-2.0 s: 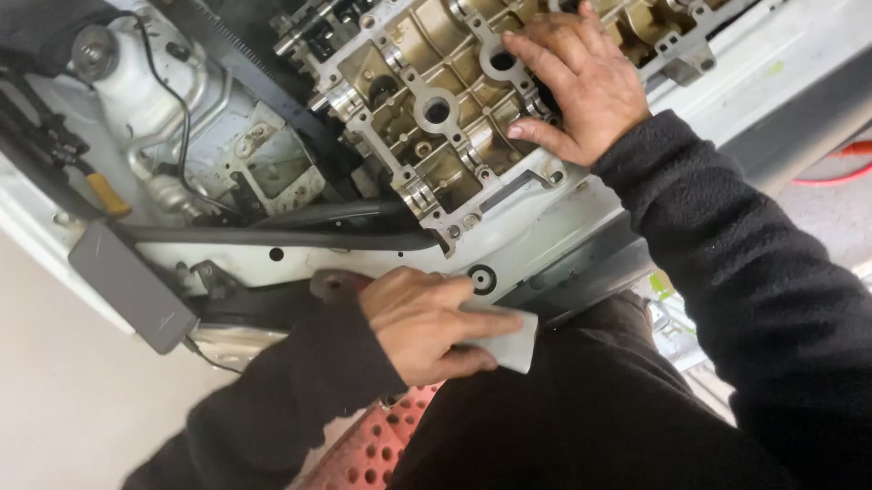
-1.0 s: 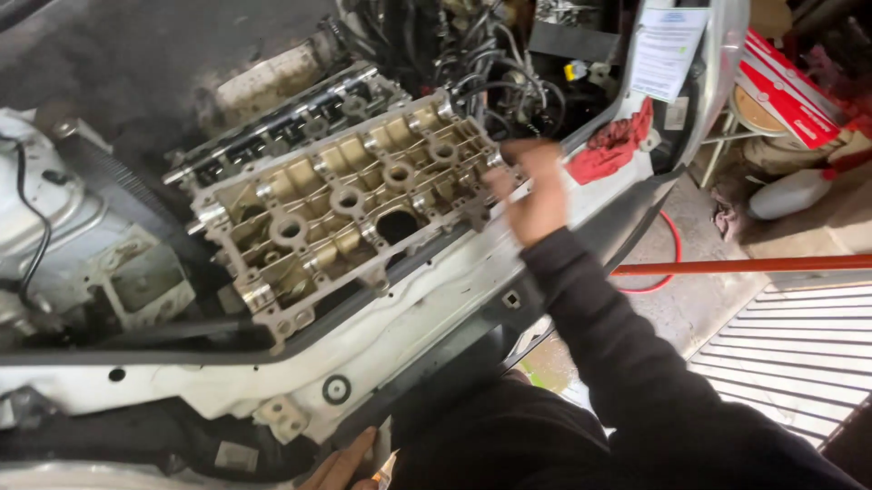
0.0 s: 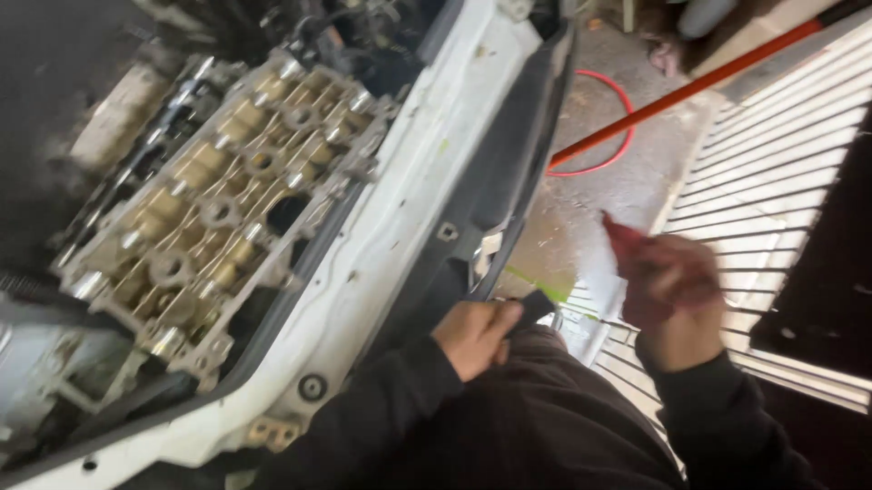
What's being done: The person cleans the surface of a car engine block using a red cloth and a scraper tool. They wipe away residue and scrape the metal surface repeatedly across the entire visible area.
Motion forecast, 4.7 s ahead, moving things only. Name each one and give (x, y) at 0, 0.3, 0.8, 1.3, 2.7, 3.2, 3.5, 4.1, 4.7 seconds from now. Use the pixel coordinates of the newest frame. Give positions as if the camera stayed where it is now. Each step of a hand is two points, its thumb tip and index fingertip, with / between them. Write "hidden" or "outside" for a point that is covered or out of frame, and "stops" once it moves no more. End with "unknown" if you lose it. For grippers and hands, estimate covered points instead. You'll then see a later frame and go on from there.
red cloth: (654, 269) (696, 306) (451, 256) (442, 292) (234, 362) outside (130, 421) (158, 382) (153, 397)
metal scraper with red and black handle: (520, 316) (465, 355) (327, 411) (351, 362) hidden (350, 364) stops
left hand: (512, 302)/(507, 335) (469, 362)/(465, 363) (358, 406)/(328, 387) (380, 348)/(359, 323) (265, 456)/(220, 430) outside (222, 402)/(204, 374) (238, 365)/(232, 337) (247, 389)/(241, 357)
right hand: (631, 273)/(623, 254) (602, 275)/(591, 249) (482, 260)/(478, 253) (462, 246)/(443, 262) (331, 415)/(311, 416) (286, 355)/(272, 325) (297, 330)/(270, 278) (300, 336)/(265, 273) (291, 333)/(255, 266)

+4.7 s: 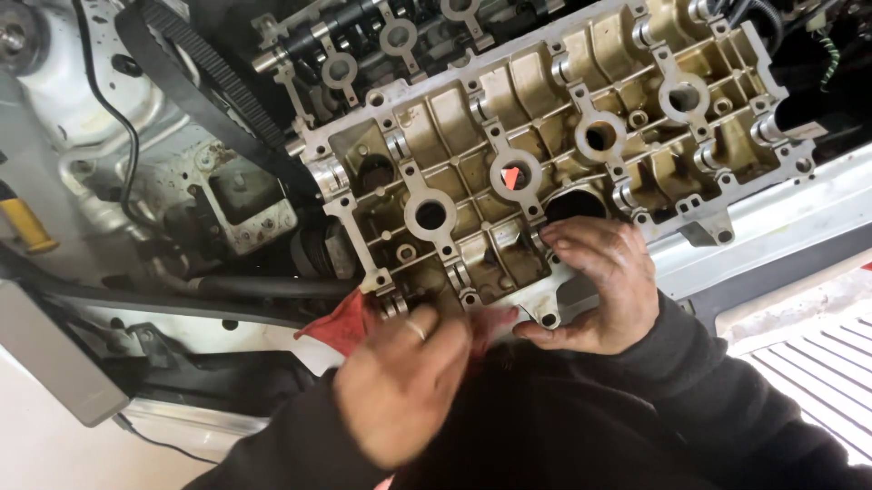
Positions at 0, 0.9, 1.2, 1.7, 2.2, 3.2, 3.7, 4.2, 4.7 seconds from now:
red cloth: (361, 324) (453, 207) (502, 206) (493, 225) (373, 224) (354, 279) (446, 411) outside (624, 281)
left hand: (452, 368)/(465, 329) (432, 269)/(444, 223) (474, 249)/(471, 237) (439, 267)/(428, 256) (355, 300)/(381, 268) (331, 338)/(360, 304) (545, 460)/(553, 475) outside (523, 487)/(527, 458)
right hand: (517, 324)/(563, 245) (561, 347)/(621, 242) (590, 281)/(636, 234) (602, 258)/(631, 228) (589, 242)/(619, 205) (591, 219)/(623, 176) (561, 442)/(538, 396) outside (559, 314)/(562, 261)

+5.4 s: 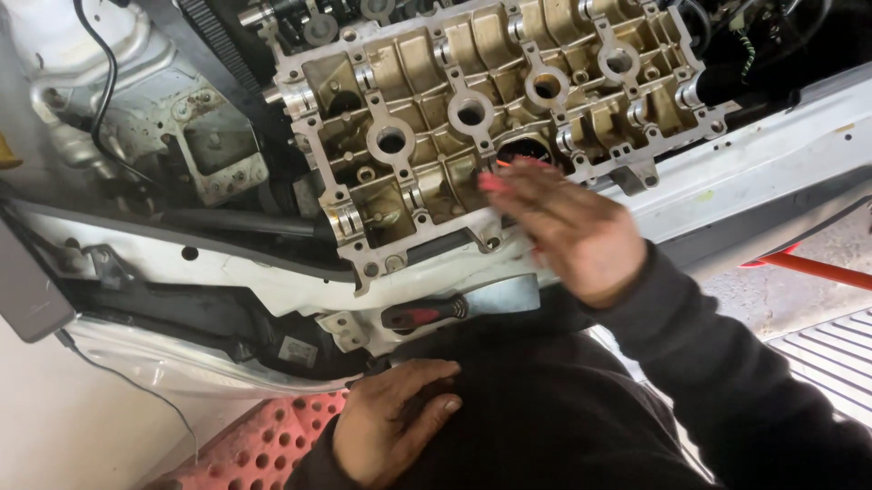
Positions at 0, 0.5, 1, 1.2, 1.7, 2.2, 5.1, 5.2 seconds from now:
red cloth: (518, 177) (441, 251) (466, 230) (572, 177) (606, 151) (605, 152) outside outside
left hand: (450, 405)/(449, 368) (450, 402)/(449, 368) (441, 391)/(443, 356) (434, 386)/(436, 352) (423, 369)/(426, 339) (406, 352)/(409, 325) (453, 356)/(445, 343) (454, 355)/(448, 339)
right hand: (529, 208)/(500, 184) (467, 239)/(431, 211) (511, 253)/(485, 226) (637, 191)/(612, 177) (630, 177)/(615, 146) (634, 156)/(618, 125) (518, 22)/(482, 12) (504, 33)/(465, 17)

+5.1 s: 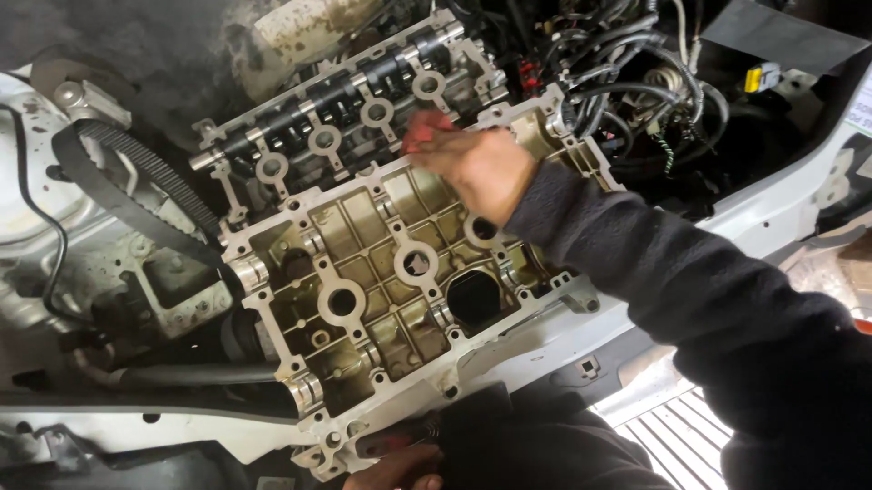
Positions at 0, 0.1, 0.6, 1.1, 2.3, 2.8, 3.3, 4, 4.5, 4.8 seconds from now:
red cloth: (428, 132) (425, 134) (408, 152) (429, 163) (618, 426) (625, 231) (616, 278) stops
metal scraper with red and black handle: (436, 425) (436, 425) (436, 425) (436, 425) outside (336, 154) (356, 129) (368, 123) (370, 121) (386, 115)
left hand: (437, 472)/(431, 453) (438, 472)/(433, 448) (436, 485)/(434, 451) outside/(420, 476) outside/(555, 463) (347, 181)/(372, 157) (357, 171)/(389, 141) (340, 154)/(391, 135) (342, 150)/(386, 137) (347, 145)/(401, 132)
right hand: (449, 159)/(414, 155) (438, 172)/(399, 164) (423, 190)/(378, 176) (467, 180)/(437, 166) (596, 428)/(596, 392) (614, 234)/(630, 207) (614, 281)/(618, 265) stops

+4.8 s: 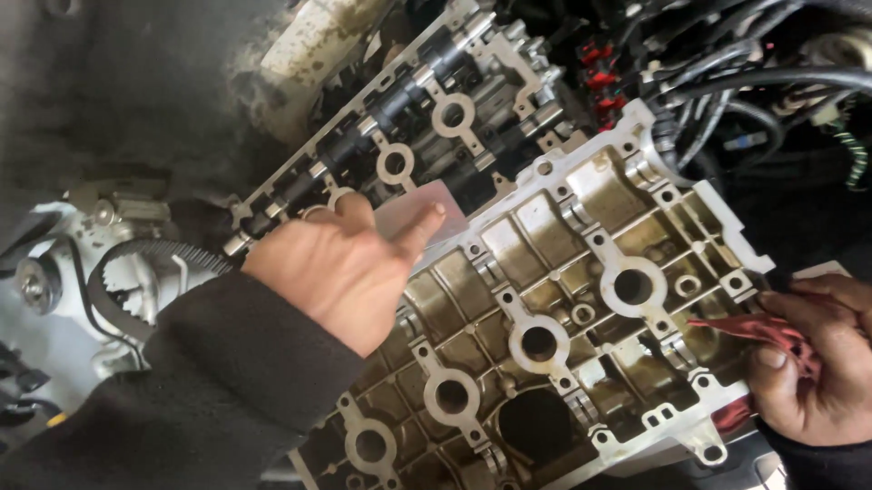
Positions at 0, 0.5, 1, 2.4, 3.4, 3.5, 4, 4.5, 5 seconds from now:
red cloth: (768, 333) (769, 327) (771, 329) (769, 328) (765, 339) (765, 338) (766, 333) (780, 321) outside
metal scraper with red and black handle: (390, 222) (372, 232) (383, 223) (437, 189) (434, 207) (445, 203) (499, 164) (421, 224) outside
left hand: (360, 255)/(427, 203) (336, 277)/(406, 218) (354, 266)/(411, 210) (400, 230)/(458, 174) (415, 233)/(479, 173) (432, 224)/(493, 157) (461, 188)/(524, 133) (401, 262)/(454, 206) outside
right hand: (763, 340)/(776, 307) (770, 337)/(782, 307) (770, 339)/(782, 307) (765, 337)/(778, 303) (762, 332)/(775, 301) (759, 331)/(772, 302) (756, 330)/(777, 294) (781, 321)/(792, 289) outside

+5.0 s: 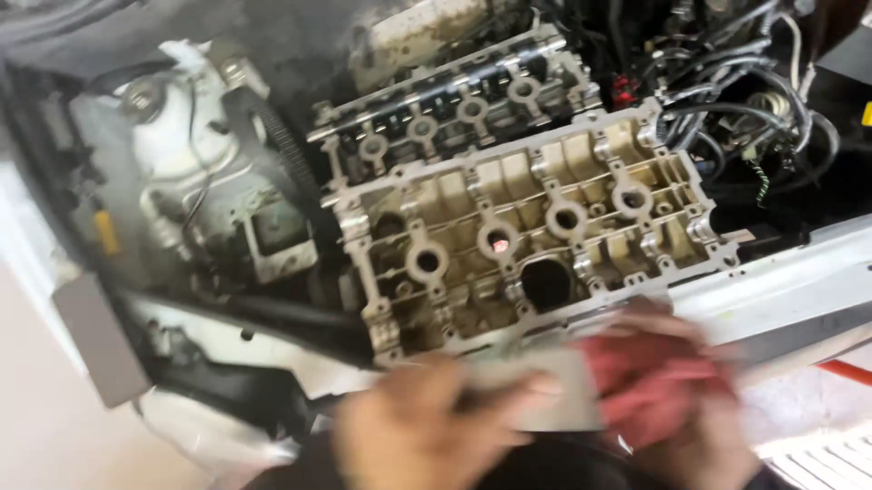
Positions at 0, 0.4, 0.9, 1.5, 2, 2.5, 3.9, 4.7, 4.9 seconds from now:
red cloth: (651, 384) (569, 184) (377, 243) (494, 224) (519, 197) (502, 201) (439, 311) (657, 271) (665, 267)
metal scraper with red and black handle: (497, 388) (344, 419) (363, 422) (328, 367) (342, 328) (338, 340) outside (344, 362) (345, 364)
left hand: (499, 400)/(489, 392) (379, 449)/(373, 396) (387, 457)/(372, 401) (356, 390)/(351, 334) (350, 349)/(361, 287) (360, 344)/(352, 292) outside/(330, 449) (355, 394)/(374, 329) (350, 391)/(373, 331)
right hand: (691, 355)/(660, 325) (564, 176)/(568, 133) (351, 258)/(314, 247) (496, 205)/(502, 202) (500, 167)/(500, 158) (494, 174)/(491, 164) (445, 353)/(397, 344) (679, 236)/(668, 224) (700, 228)/(684, 218)

